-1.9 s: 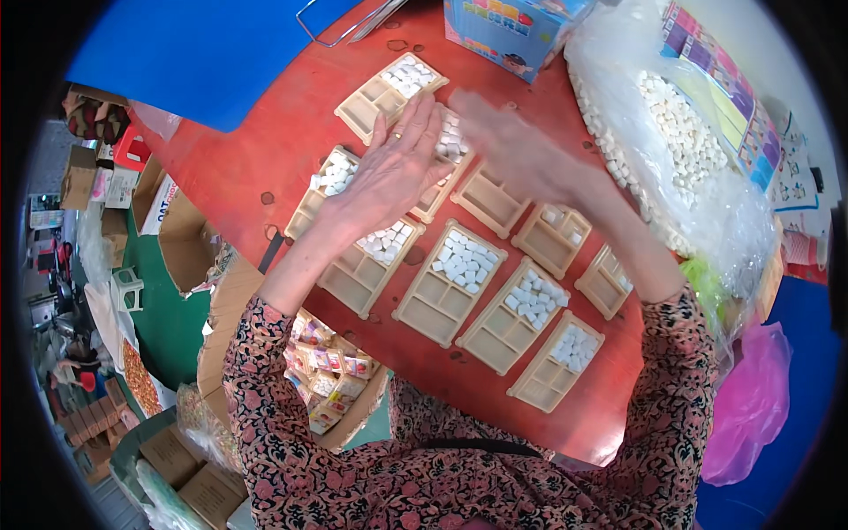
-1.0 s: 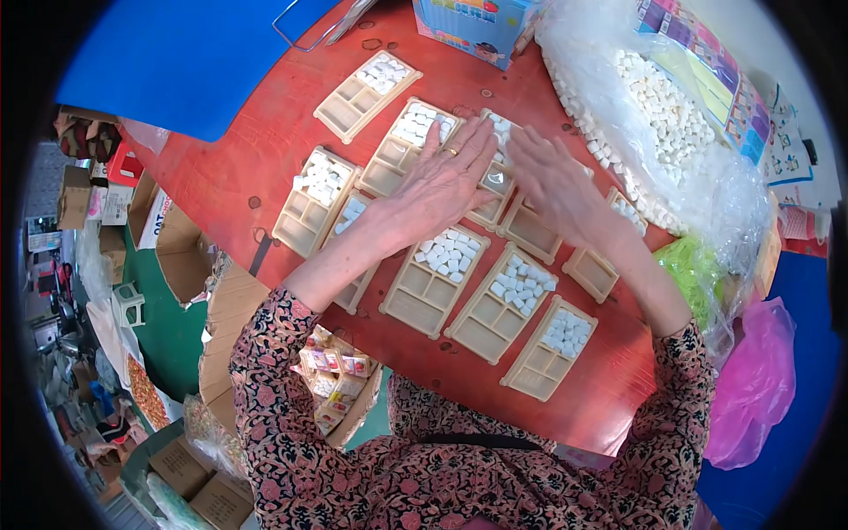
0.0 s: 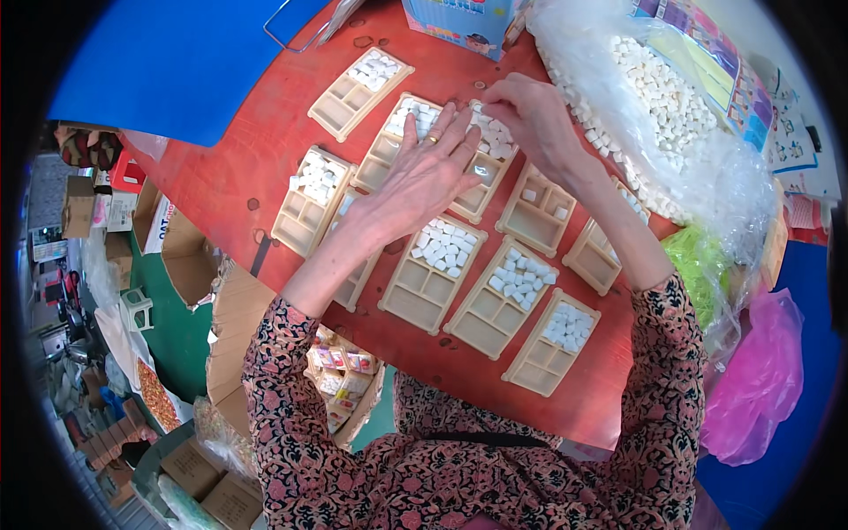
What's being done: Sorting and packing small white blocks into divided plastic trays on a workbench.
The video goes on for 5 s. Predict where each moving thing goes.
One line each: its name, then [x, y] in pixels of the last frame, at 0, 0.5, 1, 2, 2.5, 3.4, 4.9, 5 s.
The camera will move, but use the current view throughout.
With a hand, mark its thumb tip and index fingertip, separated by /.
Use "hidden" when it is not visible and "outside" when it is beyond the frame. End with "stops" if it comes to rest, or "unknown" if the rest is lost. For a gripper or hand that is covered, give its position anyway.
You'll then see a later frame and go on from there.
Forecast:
left hand: [471, 177]/[469, 129] [472, 179]/[478, 134] [471, 184]/[486, 158] [477, 187]/[485, 147] [477, 188]/[485, 150] [483, 202]/[489, 139] [455, 189]/[462, 141] [454, 189]/[462, 140]
right hand: [495, 116]/[491, 108] [509, 155]/[510, 147] [543, 116]/[545, 111] [505, 160]/[500, 149] [505, 157]/[506, 148] [505, 153]/[508, 144] [484, 154]/[486, 151] [483, 154]/[486, 150]

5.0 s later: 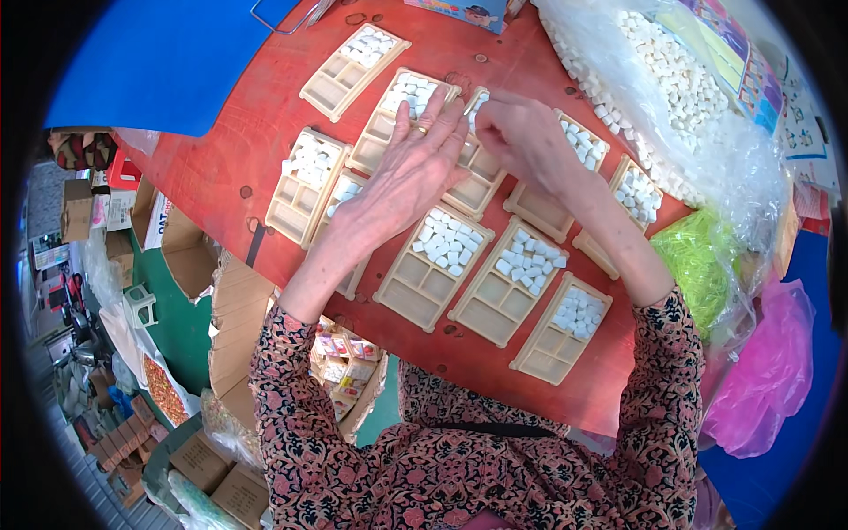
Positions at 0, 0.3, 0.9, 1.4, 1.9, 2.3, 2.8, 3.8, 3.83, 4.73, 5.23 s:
pinch of small white blocks: hidden hidden hidden hidden [495, 100] [523, 96] hidden hidden hidden hidden hidden
right hand: [488, 131]/[490, 128] [525, 97]/[526, 97] [520, 117]/[520, 106] [487, 115]/[489, 110] [504, 101]/[509, 103] [531, 95]/[535, 104] [716, 61]/[710, 56] [489, 170]/[495, 130] [494, 166]/[497, 129] [481, 206]/[460, 190] [407, 199]/[400, 194]

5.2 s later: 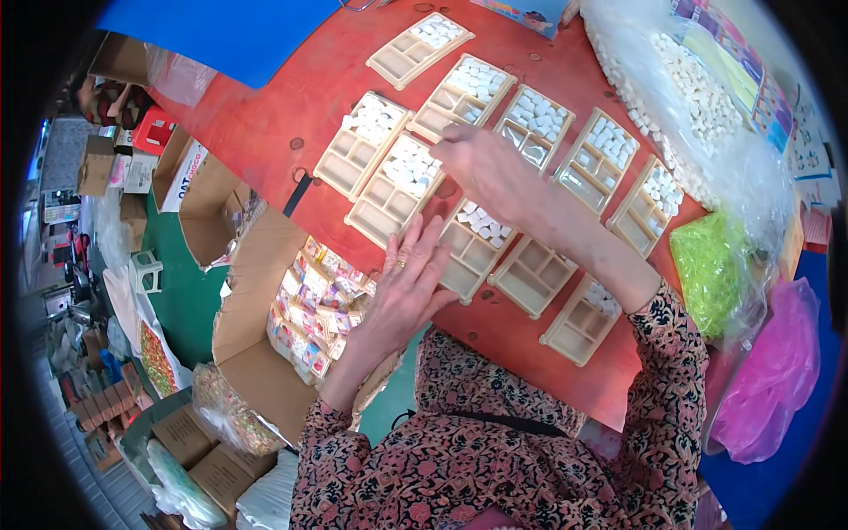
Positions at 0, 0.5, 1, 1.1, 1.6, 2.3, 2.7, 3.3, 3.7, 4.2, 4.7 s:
beige divided tray with white blocks: [396, 189] [396, 189] [396, 189] [396, 189] [396, 189] [396, 189] [396, 189] [396, 189] [396, 189] [396, 189] [412, 198]
left hand: [451, 297]/[444, 240] [420, 251]/[406, 205] [465, 279]/[466, 236] [461, 277]/[462, 234] [461, 268]/[458, 230] [461, 264]/[457, 224] [483, 281]/[477, 210] [495, 278]/[484, 211] [473, 277]/[455, 203] [344, 145]/[338, 127] [357, 127]/[351, 128]
right hand: [459, 168]/[453, 162] [442, 183]/[444, 177] [503, 242]/[512, 235] [489, 241]/[496, 233] [476, 236]/[476, 216] [493, 214]/[492, 206] [473, 145]/[470, 144] [399, 160]/[403, 156] [387, 120]/[381, 115] [385, 130]/[388, 123] [394, 109]/[394, 104]

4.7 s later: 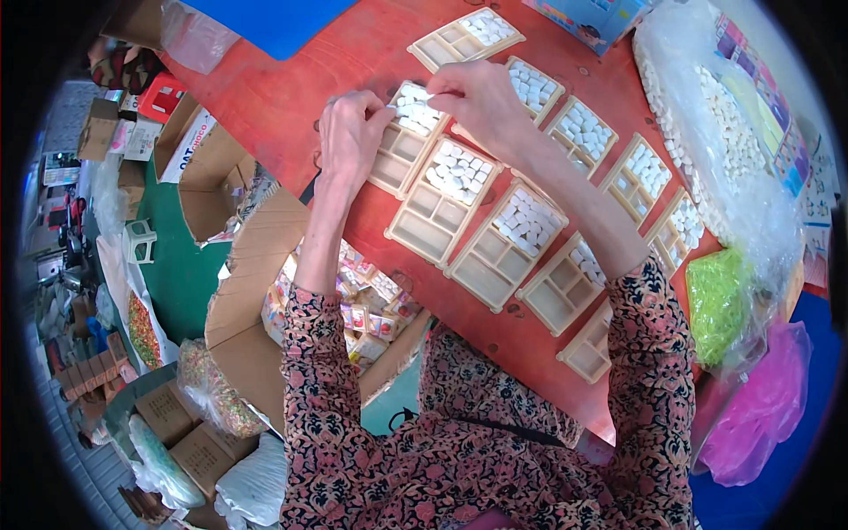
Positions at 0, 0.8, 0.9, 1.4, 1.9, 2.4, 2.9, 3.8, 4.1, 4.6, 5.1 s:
left hand: [388, 114]/[381, 114] [389, 122]/[387, 113] [394, 125]/[390, 115] [371, 123]/[370, 115] [390, 117]/[390, 108] [392, 118]/[392, 106] [406, 132]/[409, 112] [441, 150]/[408, 93] [444, 155]/[405, 91] [445, 161]/[413, 95] unknown
right hand: [434, 101]/[434, 95] [407, 97]/[402, 90] [409, 98]/[403, 92] [395, 102]/[393, 100] [426, 92]/[421, 93] [423, 112]/[422, 106] [413, 94]/[409, 94] [448, 106]/[439, 100] [436, 114]/[432, 111] [432, 121]/[429, 112] [442, 113]/[436, 106]

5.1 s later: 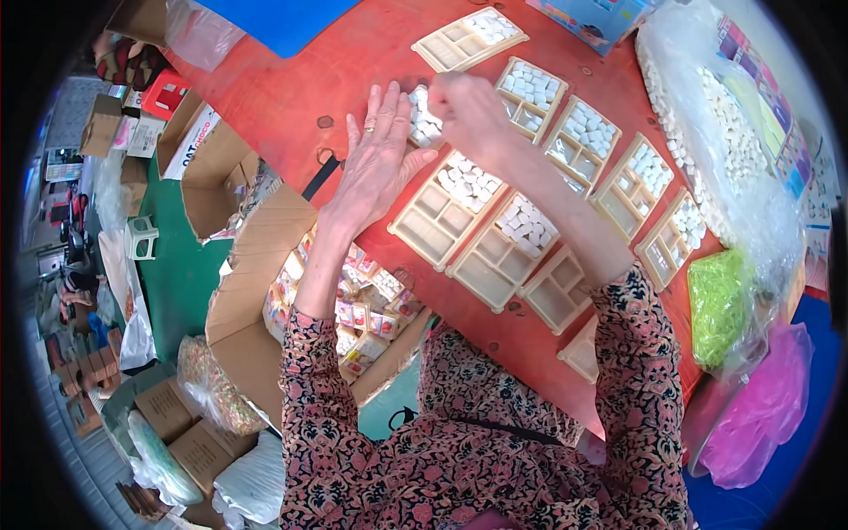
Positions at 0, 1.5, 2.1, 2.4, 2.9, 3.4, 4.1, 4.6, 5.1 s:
right hand: [444, 112]/[438, 105] [585, 137]/[585, 142] [667, 156]/[667, 157] [655, 155]/[656, 154] [660, 153]/[659, 149] [659, 156]/[656, 148] [654, 157]/[652, 154] [658, 146]/[652, 143] [591, 125]/[584, 117]

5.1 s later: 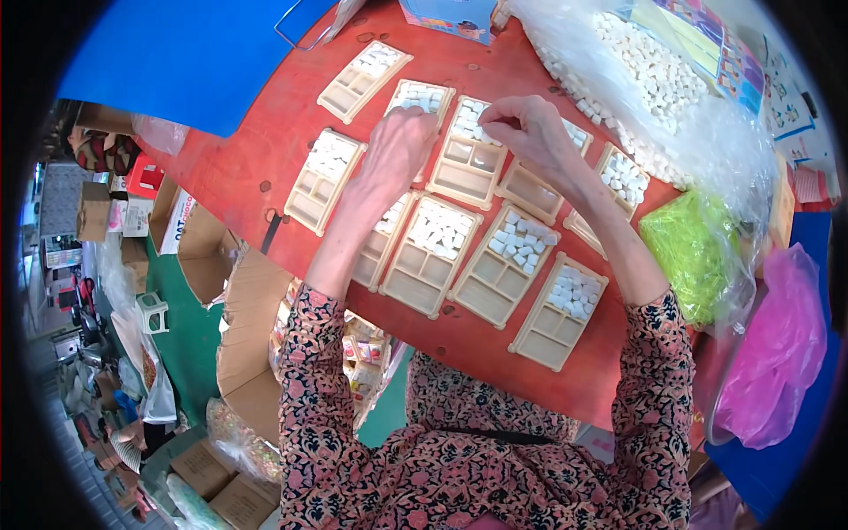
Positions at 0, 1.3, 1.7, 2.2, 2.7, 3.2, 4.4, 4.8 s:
left hand: [429, 135]/[426, 135] [407, 117]/[405, 112] [407, 120]/[407, 114] [413, 123]/[414, 118] [412, 124]/[412, 120] [412, 123]/[412, 118] [404, 125]/[404, 122] [405, 125]/[405, 122]
right hand: [492, 126]/[487, 121] [439, 110]/[438, 110] [440, 117]/[445, 116] [442, 115]/[443, 115] [452, 124]/[449, 123] [449, 128]/[447, 128] [458, 121]/[444, 118] [454, 136]/[444, 135]

